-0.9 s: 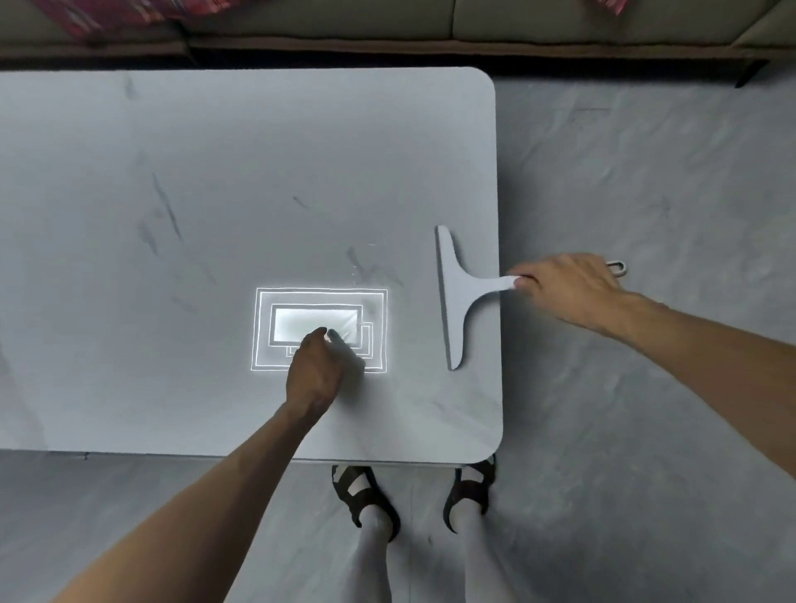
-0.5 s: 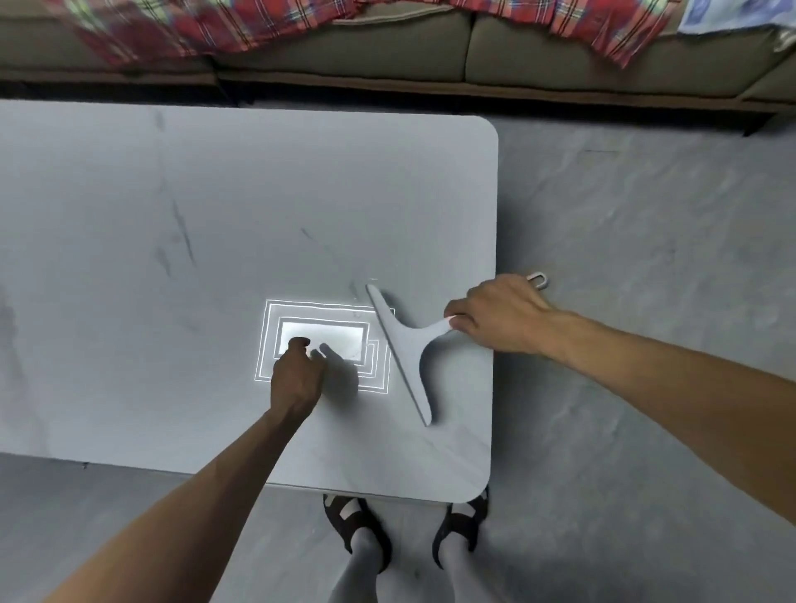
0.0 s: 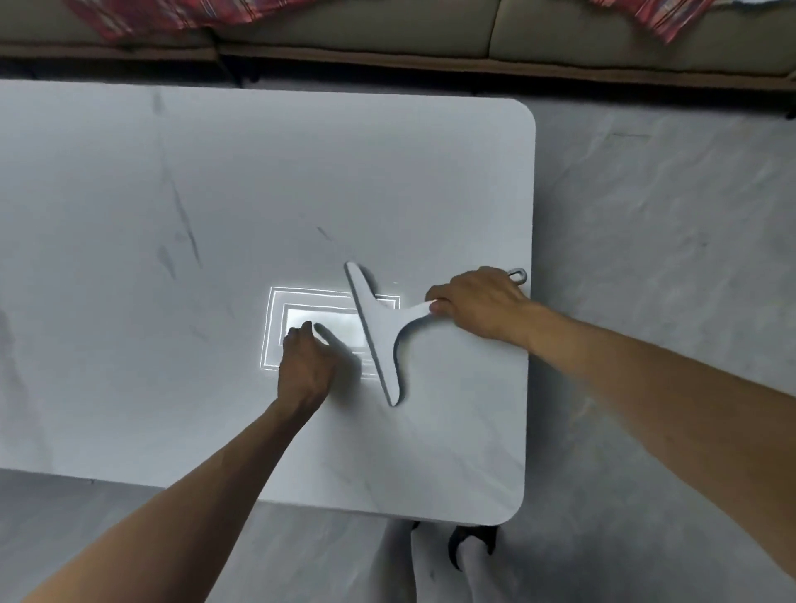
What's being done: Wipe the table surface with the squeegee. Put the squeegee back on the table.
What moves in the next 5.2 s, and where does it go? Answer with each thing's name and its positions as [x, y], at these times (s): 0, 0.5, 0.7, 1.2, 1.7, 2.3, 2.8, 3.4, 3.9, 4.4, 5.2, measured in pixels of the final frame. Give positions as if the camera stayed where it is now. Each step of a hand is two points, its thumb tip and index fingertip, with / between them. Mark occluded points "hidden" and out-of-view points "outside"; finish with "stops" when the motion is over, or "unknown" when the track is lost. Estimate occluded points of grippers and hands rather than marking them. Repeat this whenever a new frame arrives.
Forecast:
white squeegee: [397, 320] [591, 271] [517, 172] [391, 154] [529, 275] [468, 419] [523, 360] [450, 466] [370, 456] [607, 373] hidden
left hand: [327, 352]/[317, 327] [401, 321]/[386, 304] [369, 307]/[348, 289] [363, 314]/[351, 315] [443, 398]/[413, 369] [392, 468]/[368, 443] [427, 474]/[411, 450] [397, 503]/[377, 471] [357, 522]/[325, 493] [451, 476]/[428, 450] unknown
right hand: [446, 299]/[444, 303] [645, 284]/[652, 295] [564, 192]/[555, 203] [425, 192]/[410, 162] [590, 294]/[547, 269] [494, 399]/[465, 390] [571, 351]/[542, 343] [474, 449]/[449, 439] [391, 437]/[374, 431] [649, 367]/[617, 358] unknown

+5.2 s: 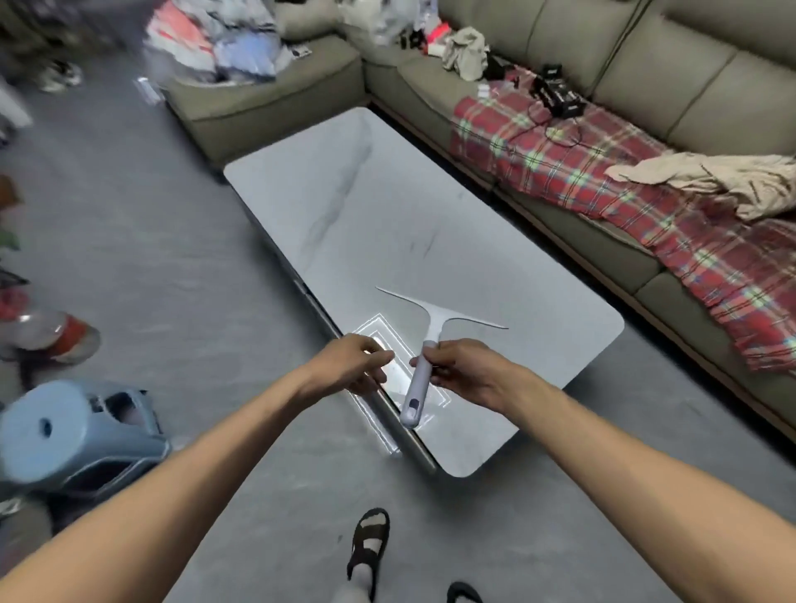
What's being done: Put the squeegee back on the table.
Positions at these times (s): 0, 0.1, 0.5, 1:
white squeegee: [435, 324] [415, 332] outside outside
left hand: [391, 358]/[387, 372] [380, 386]/[375, 395] outside outside
right hand: [421, 356]/[418, 356] [399, 372]/[397, 368] outside outside

